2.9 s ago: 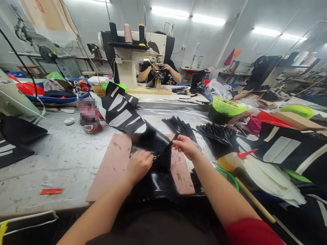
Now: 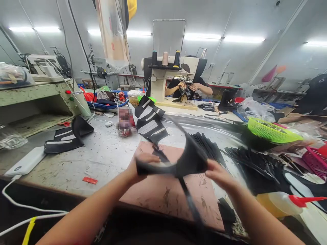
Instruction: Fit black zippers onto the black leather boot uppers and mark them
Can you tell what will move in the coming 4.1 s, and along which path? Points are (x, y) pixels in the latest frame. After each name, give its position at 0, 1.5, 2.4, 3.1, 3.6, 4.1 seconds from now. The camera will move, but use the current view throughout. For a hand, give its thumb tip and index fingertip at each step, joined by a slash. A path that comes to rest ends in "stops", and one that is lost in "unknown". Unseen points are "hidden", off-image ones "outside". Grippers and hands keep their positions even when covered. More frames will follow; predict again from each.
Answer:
black leather boot upper: (183, 162) (171, 197) (171, 204) (170, 190) (172, 190) (178, 190)
left hand: (156, 163)/(157, 165) (158, 196)/(162, 193) (157, 200)/(155, 206) (154, 199)/(156, 201) (160, 215)/(170, 202) (169, 216)/(180, 205)
right hand: (201, 173)/(194, 167) (173, 186)/(178, 186) outside (196, 209)/(193, 205) (183, 190)/(189, 194) (189, 170)/(192, 173)

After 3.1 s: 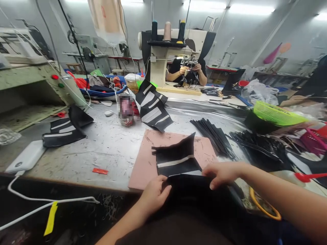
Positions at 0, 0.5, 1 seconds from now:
black leather boot upper: (183, 176) (185, 175) (190, 174)
left hand: (168, 185)/(170, 187) (176, 198)/(184, 186) (184, 198)/(193, 188)
right hand: (212, 191)/(207, 187) (195, 174)/(201, 177) (201, 156)/(203, 158)

